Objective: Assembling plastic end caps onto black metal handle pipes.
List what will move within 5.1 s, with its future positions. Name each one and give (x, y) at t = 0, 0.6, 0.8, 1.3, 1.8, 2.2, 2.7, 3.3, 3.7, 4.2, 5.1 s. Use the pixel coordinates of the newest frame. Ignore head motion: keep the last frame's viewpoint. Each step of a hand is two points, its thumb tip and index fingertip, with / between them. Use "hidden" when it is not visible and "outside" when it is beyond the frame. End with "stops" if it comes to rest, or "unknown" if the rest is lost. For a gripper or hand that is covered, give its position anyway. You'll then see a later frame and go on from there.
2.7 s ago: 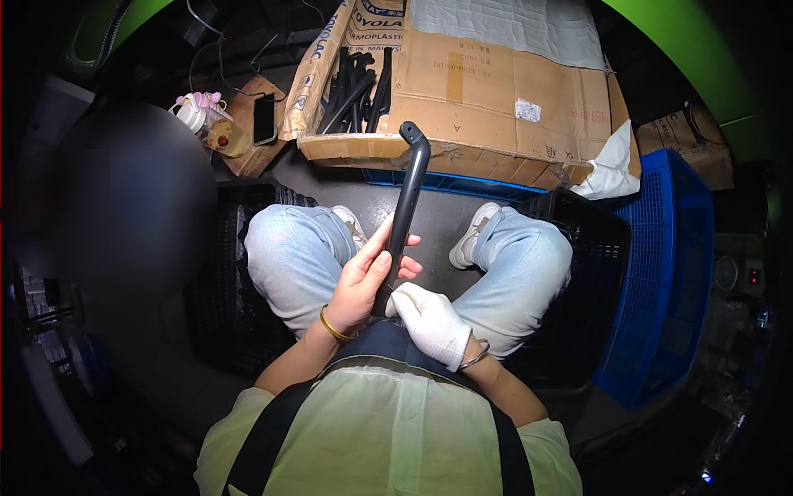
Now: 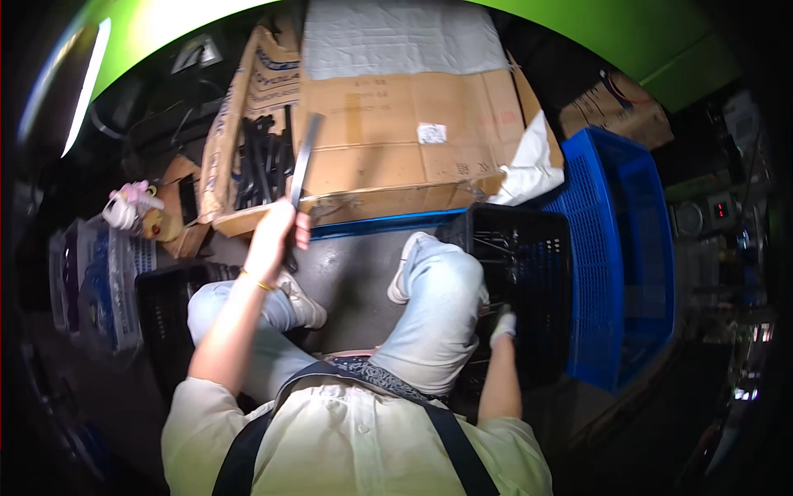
black bent handle pipe: (296, 188) (329, 317) (317, 331) (330, 281) (319, 292) (311, 296) (317, 298) (306, 290) stops
small black trimming knife: hidden hidden hidden (352, 326) (347, 314) (324, 352) (321, 350) (339, 345) (345, 327) (321, 353) hidden
left hand: (266, 206)/(277, 208) (310, 318)/(326, 301) (281, 310)/(318, 310) (315, 299)/(341, 297) (315, 317)/(334, 299) (297, 308)/(319, 294) (298, 314)/(322, 295) (300, 309)/(312, 288) (298, 306)/(318, 286) (302, 311)/(317, 290) (303, 311)/(313, 288)
right hand: (480, 303)/(479, 309) (361, 308)/(348, 280) (353, 326)/(346, 306) (331, 332)/(341, 326) (327, 316)/(336, 315) (329, 355)/(328, 363) (326, 356)/(326, 362) (320, 353)/(332, 343) (342, 336)/(338, 343) (323, 358)/(327, 360) (320, 355)/(323, 356)

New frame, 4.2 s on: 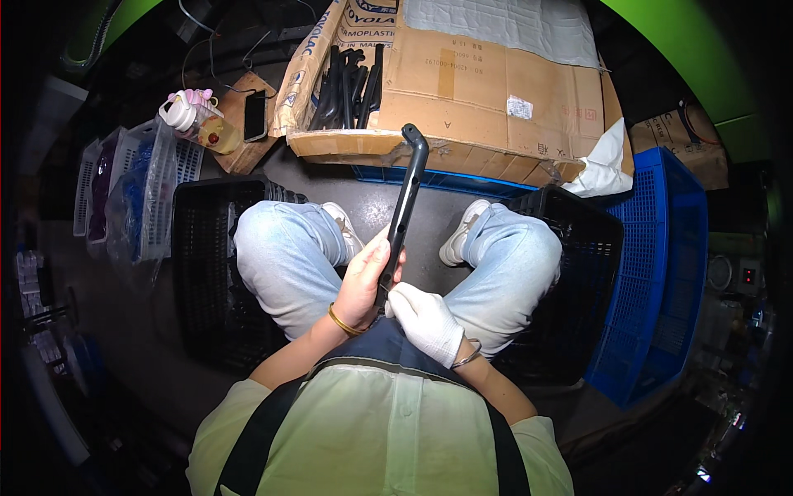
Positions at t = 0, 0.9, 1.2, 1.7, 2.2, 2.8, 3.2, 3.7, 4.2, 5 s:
black bent handle pipe: (400, 223) (397, 220) (400, 224) (425, 258) (396, 261) (401, 264) (391, 287) (390, 253) (373, 259) (376, 261)
small black trimming knife: (390, 291) hidden hidden (491, 221) (430, 254) (416, 270) (416, 262) (416, 249) (391, 264) (394, 265)
left hand: (386, 242)/(401, 225) (385, 242)/(395, 223) (385, 241)/(404, 232) (385, 296)/(396, 268) (398, 268)/(406, 259) (407, 268)/(410, 262) (396, 286)/(399, 273) (385, 240)/(397, 250) (383, 263)/(379, 262) (389, 269)/(379, 262)
right hand: (393, 296)/(393, 301) (387, 293)/(386, 296) (387, 294)/(387, 298) (463, 223)/(465, 211) (433, 259)/(419, 265) (418, 277)/(415, 278) (466, 246)/(460, 259) (403, 256)/(402, 242) (398, 275)/(393, 284) (399, 278)/(389, 290)

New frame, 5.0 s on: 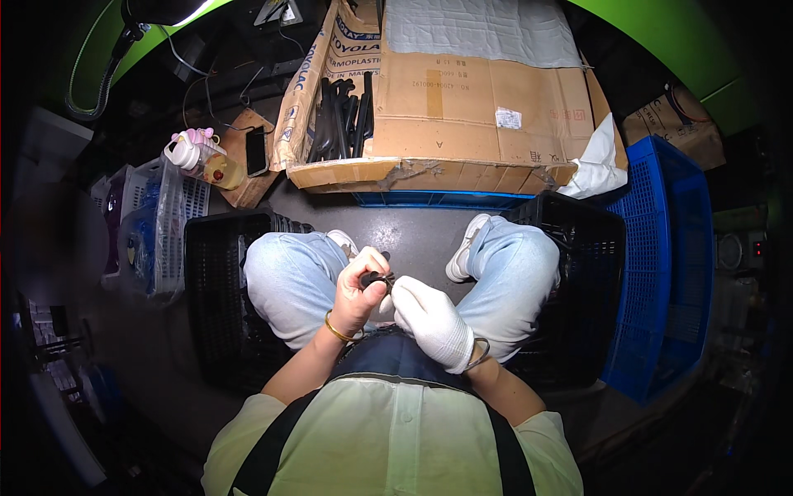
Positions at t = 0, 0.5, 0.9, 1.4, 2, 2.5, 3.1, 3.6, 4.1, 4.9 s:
black bent handle pipe: (375, 281) (367, 274) (357, 289) (368, 265) hidden hidden hidden hidden hidden hidden
black bent handle pipe: hidden hidden hidden hidden hidden hidden hidden (374, 193) (383, 219) (379, 219)
small black trimming knife: (392, 284) (428, 256) (409, 280) (401, 319) (437, 274) (439, 249) (445, 241) (387, 258) (378, 292) (377, 288)
left hand: (387, 288)/(379, 283) (354, 278)/(370, 284) (295, 237)/(337, 251) (342, 251)/(375, 255) (268, 319)/(268, 322) (248, 161)/(245, 155) (336, 131)/(326, 136) (360, 195)/(380, 196) (371, 222)/(390, 218) (366, 224)/(386, 219)
right hand: (396, 295)/(388, 308) (425, 265)/(417, 274) (388, 285)/(390, 281) (378, 325)/(389, 317) (422, 274)/(420, 279) (433, 255)/(440, 250) (441, 247)/(437, 250) (393, 271)/(389, 272) (380, 298)/(384, 299) (378, 295)/(382, 298)

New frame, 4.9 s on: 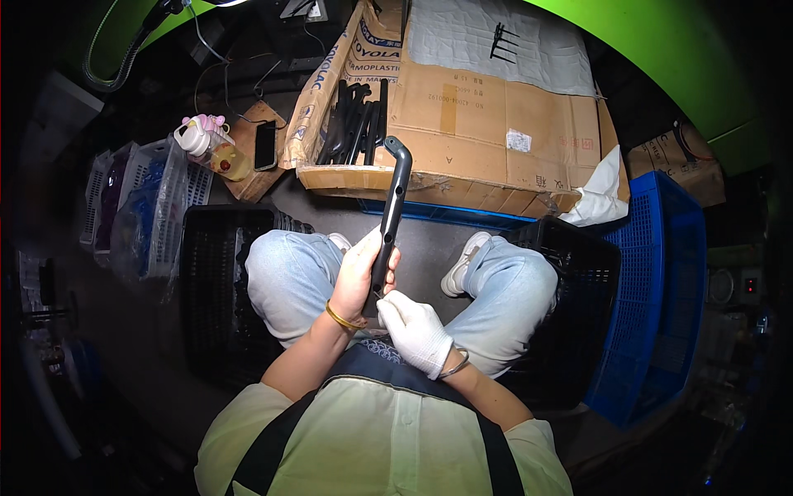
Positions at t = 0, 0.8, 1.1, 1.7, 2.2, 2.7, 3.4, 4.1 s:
black bent handle pipe: (389, 231) (390, 236) (393, 236) (393, 239) (398, 284) (401, 284) (375, 280) (375, 280)
small black trimming knife: (380, 298) (392, 294) (391, 297) (394, 297) (421, 267) (411, 289) (417, 271) (392, 284)
left hand: (376, 234)/(395, 231) (379, 247)/(388, 225) (384, 249)/(389, 225) (386, 254)/(388, 231) (403, 287)/(413, 281) (404, 288)/(411, 288) (380, 256)/(390, 258) (386, 284)/(378, 280)
right hand: (381, 305)/(384, 308) (397, 302)/(396, 304) (395, 305)/(397, 309) (399, 299)/(402, 303) (414, 272)/(406, 273) (415, 296)/(413, 297) (424, 277)/(413, 288) (395, 297)/(388, 306)

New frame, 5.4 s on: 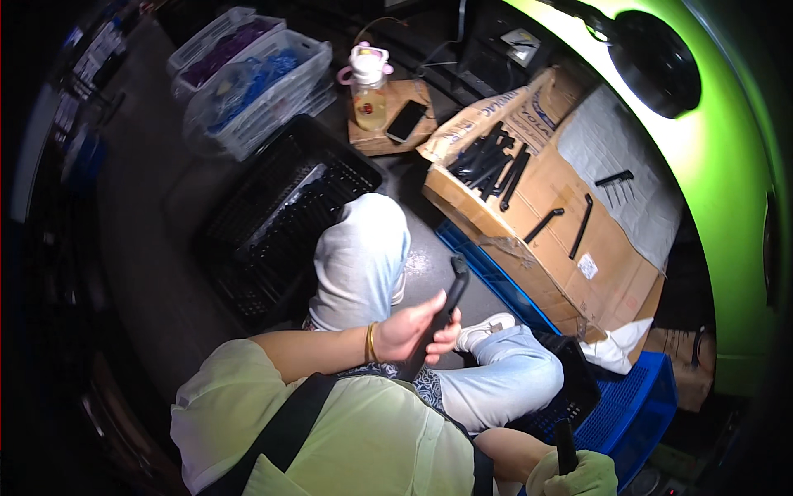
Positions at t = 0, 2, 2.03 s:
black bent handle pipe: hidden (530, 222) (528, 240)
left hand: (439, 284)/(453, 315) (513, 207)/(511, 200) (510, 228)/(510, 224)
right hand: outside (575, 333)/(588, 315) (549, 297)/(570, 278)

